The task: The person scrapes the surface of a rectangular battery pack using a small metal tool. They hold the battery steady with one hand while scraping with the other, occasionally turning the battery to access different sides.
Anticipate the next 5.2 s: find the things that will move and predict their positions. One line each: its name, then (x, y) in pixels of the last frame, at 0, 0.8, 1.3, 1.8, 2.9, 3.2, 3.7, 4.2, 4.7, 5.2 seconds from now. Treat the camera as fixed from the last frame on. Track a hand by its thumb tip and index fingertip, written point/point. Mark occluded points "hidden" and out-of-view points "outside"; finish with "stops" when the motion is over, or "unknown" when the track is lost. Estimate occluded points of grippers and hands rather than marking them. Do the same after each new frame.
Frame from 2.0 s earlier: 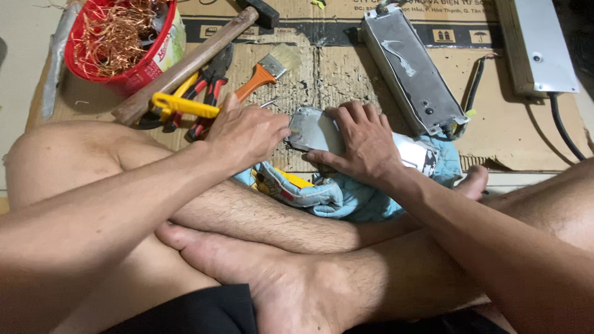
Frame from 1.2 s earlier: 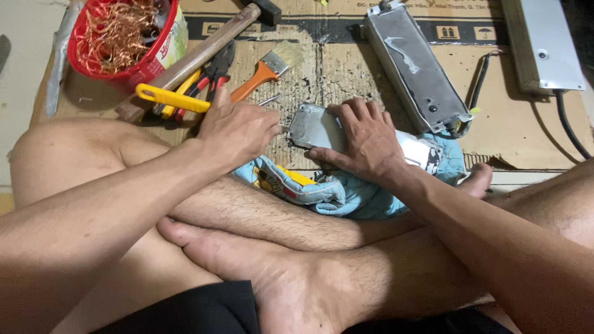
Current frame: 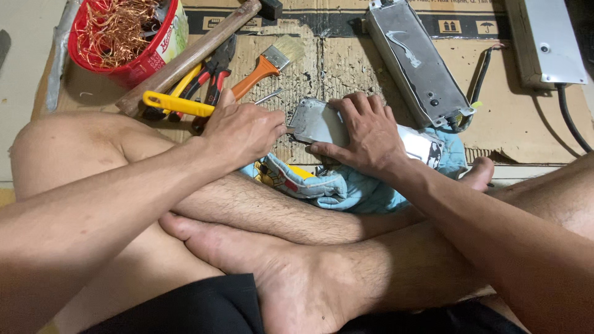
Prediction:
yellow-handled knife: (213, 111) (213, 112) (215, 111) (220, 111) (222, 95) (225, 99) (221, 122) (228, 123) (230, 123) (235, 130)
left hand: (284, 122)/(277, 134) (286, 125)/(278, 130) (282, 127)/(278, 133) (286, 126)/(283, 132) (290, 118)/(280, 121) (292, 119)/(282, 130) (289, 115)/(282, 123) (286, 103)/(286, 117) (298, 107)/(289, 113) (295, 117)/(292, 120)

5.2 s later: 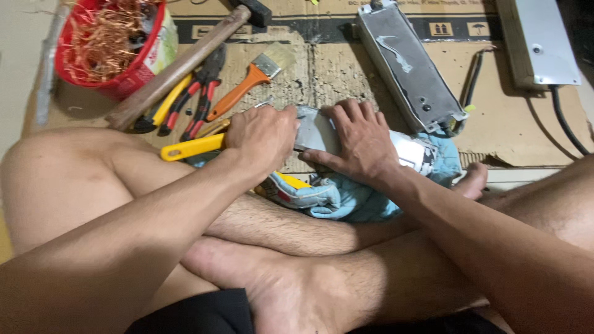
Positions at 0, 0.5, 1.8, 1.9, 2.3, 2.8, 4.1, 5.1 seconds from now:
silver rectangular battery pack: (362, 141) (364, 135) (359, 147) (360, 135) (363, 54) (370, 121) (362, 151) (363, 152)
yellow-handled knife: (227, 139) (202, 133) (188, 151) (192, 150) (192, 148) (165, 136) (208, 124) (213, 120)
left hand: (287, 124)/(285, 128) (271, 117)/(262, 121) (254, 138)/(252, 139) (260, 138)/(257, 139) (264, 125)/(260, 129) (241, 101)/(232, 108) (276, 130)/(271, 139) (283, 132)/(277, 141)
right hand: (304, 157)/(324, 112) (319, 151)/(348, 113) (345, 163)/(368, 130) (353, 140)/(366, 134) (374, 52)/(377, 50) (358, 122)/(354, 125) (294, 177)/(320, 128) (293, 177)/(319, 129)

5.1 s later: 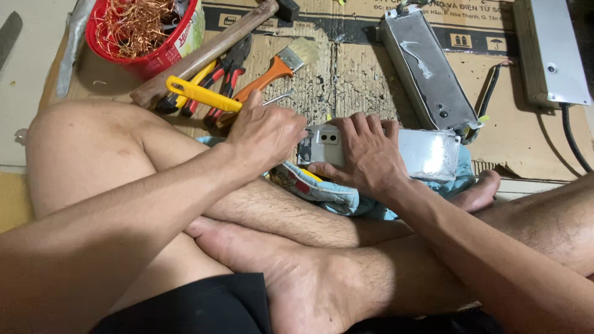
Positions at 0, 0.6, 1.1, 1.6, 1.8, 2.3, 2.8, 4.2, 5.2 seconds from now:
silver rectangular battery pack: (379, 151) (379, 150) (395, 146) stops
yellow-handled knife: (238, 108) (235, 107) (236, 134) stops
small thin metal pick: (276, 99) (276, 99) (280, 100) (313, 138) (317, 137) (317, 136) (317, 146) hidden (314, 149)
left hand: (303, 126)/(296, 134) (300, 126)/(293, 138) (270, 109)/(267, 100) (299, 146)/(309, 143) (297, 153)/(307, 156) (303, 151)/(310, 150) (304, 164)/(310, 162) (312, 148)/(314, 133) (311, 178)/(308, 170)
right hand: (309, 170)/(336, 126) (313, 171)/(336, 123) (328, 164)/(354, 114) (322, 156)/(354, 116) (322, 156)/(354, 116) (321, 157)/(353, 117) (322, 156)/(354, 118) (329, 156)/(356, 120) (321, 155)/(355, 119)

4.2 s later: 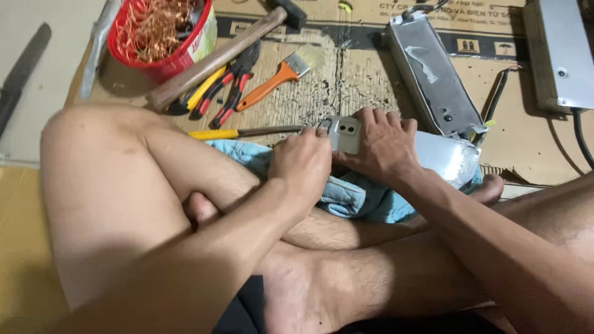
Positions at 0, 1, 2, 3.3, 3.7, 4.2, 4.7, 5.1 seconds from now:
small thin metal pick: hidden (316, 149) (322, 144) hidden (321, 140) stops
left hand: (315, 149)/(318, 135) (314, 177)/(311, 170) (310, 167)/(322, 156) (302, 166)/(313, 157) (307, 161)/(322, 153) (311, 161)/(325, 149) (306, 162)/(319, 147) (309, 162)/(319, 142)

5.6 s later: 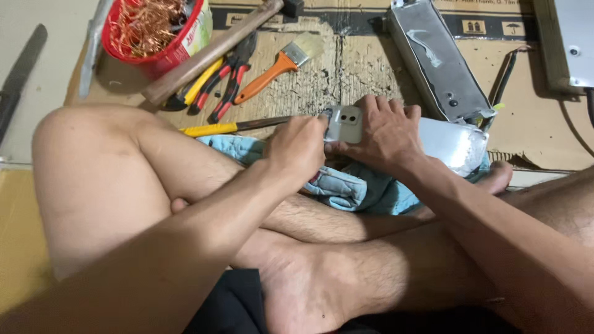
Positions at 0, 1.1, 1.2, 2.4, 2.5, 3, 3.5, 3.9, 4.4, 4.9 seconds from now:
left hand: (316, 150)/(323, 128) (314, 141)/(315, 139) (318, 141)/(318, 139) (326, 144)/(325, 147) (327, 146)/(324, 149) (323, 124)/(320, 124) (316, 136)/(320, 136) (330, 134)/(324, 138) (325, 143)/(325, 135) (329, 139)/(326, 139)

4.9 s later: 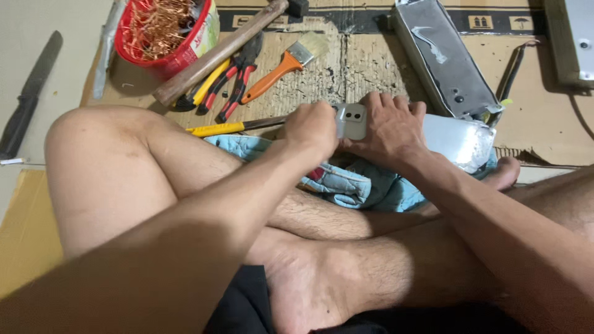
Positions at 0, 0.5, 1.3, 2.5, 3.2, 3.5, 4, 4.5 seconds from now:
left hand: (334, 139)/(331, 139) (334, 146)/(333, 143) (335, 146)/(335, 141) (338, 131)/(336, 138) (337, 135)/(331, 130) (327, 148)/(328, 145) (332, 151)/(331, 151) (322, 153)/(328, 150)

